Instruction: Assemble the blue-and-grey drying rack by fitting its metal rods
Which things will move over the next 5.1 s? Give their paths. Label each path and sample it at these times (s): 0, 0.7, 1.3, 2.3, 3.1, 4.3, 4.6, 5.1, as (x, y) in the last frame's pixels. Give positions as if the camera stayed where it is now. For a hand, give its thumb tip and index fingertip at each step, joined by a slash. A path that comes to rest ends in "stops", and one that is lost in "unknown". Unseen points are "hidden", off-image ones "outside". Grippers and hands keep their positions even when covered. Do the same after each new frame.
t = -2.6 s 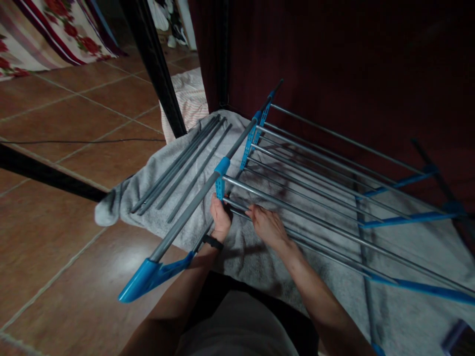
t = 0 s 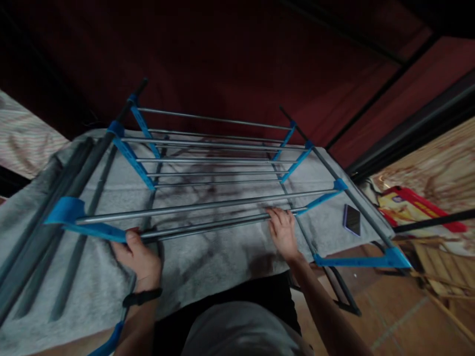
blue-and-grey drying rack: (219, 186) (228, 182) (229, 184) (229, 188) (230, 188) (228, 187) (226, 188) (230, 184)
thin silver metal rod: (226, 222) (233, 219) (234, 220) stops
left hand: (133, 235)/(138, 230) (136, 235)/(141, 231) (133, 238)/(135, 230) (198, 232)/(190, 233) (201, 233)/(190, 233) (206, 231)/(199, 231) stops
right hand: (272, 222)/(266, 211) (282, 214)/(277, 208) (281, 214)/(277, 210) (281, 215)/(279, 212) (280, 215)/(278, 212) (268, 218)/(268, 214) stops

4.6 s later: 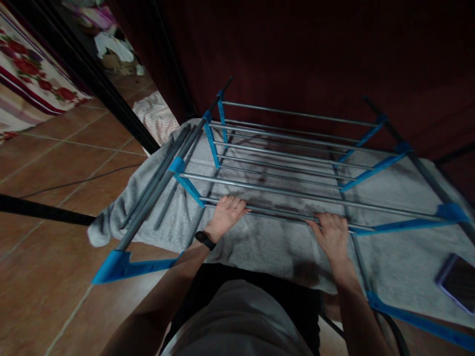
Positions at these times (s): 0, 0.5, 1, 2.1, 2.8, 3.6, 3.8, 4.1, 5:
blue-and-grey drying rack: (275, 178) (279, 175) (278, 173) (283, 174) stops
left hand: (248, 210)/(243, 209) (247, 210)/(244, 207) (238, 207)/(230, 203) (237, 207)/(230, 203) (237, 208)/(237, 202) stops
right hand: (309, 221)/(315, 222) (308, 221)/(312, 220) (331, 221)/(328, 219) (330, 220)/(327, 219) (329, 224)/(330, 217) (329, 222)/(328, 219) (330, 223)/(330, 215) (333, 224)/(331, 219) (332, 223)/(330, 220)

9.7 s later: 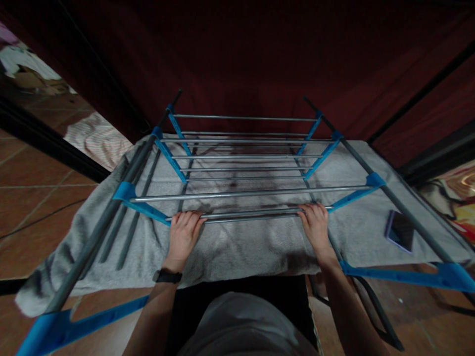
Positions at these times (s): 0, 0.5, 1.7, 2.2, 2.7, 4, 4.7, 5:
left hand: (205, 221)/(203, 217) (205, 221)/(204, 216) (203, 221)/(203, 217) (203, 222)/(203, 216) (195, 220)/(198, 213) (198, 221)/(192, 208) stops

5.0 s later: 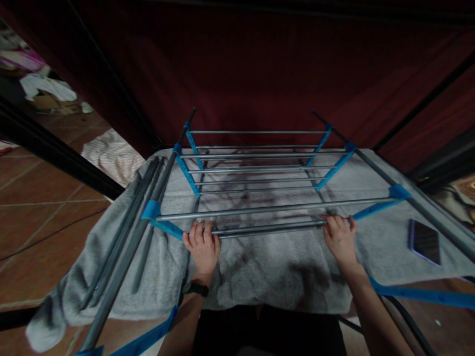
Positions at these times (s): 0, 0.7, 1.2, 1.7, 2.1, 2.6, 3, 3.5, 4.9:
right hand: (327, 227)/(321, 219) (325, 226)/(320, 219) (328, 229)/(323, 214) (308, 296)/(302, 297) (304, 302)/(291, 287) (273, 294)/(267, 285) (279, 307)/(271, 304) (276, 296)/(269, 290) (326, 221)/(325, 217)

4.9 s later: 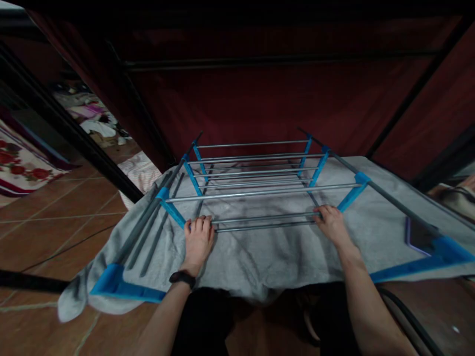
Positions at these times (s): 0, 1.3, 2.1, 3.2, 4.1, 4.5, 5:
left hand: (214, 228)/(214, 218) (248, 223)/(246, 222) (242, 223)/(239, 222) (244, 223)/(242, 221) (244, 224)/(243, 221) (232, 221)/(232, 222) (230, 221)/(227, 225)
right hand: (314, 216)/(313, 213) (298, 218)/(300, 217) (302, 216)/(305, 214) (297, 216)/(297, 216) (296, 217)/(297, 215) (306, 216)/(303, 215) (309, 215)/(311, 218)

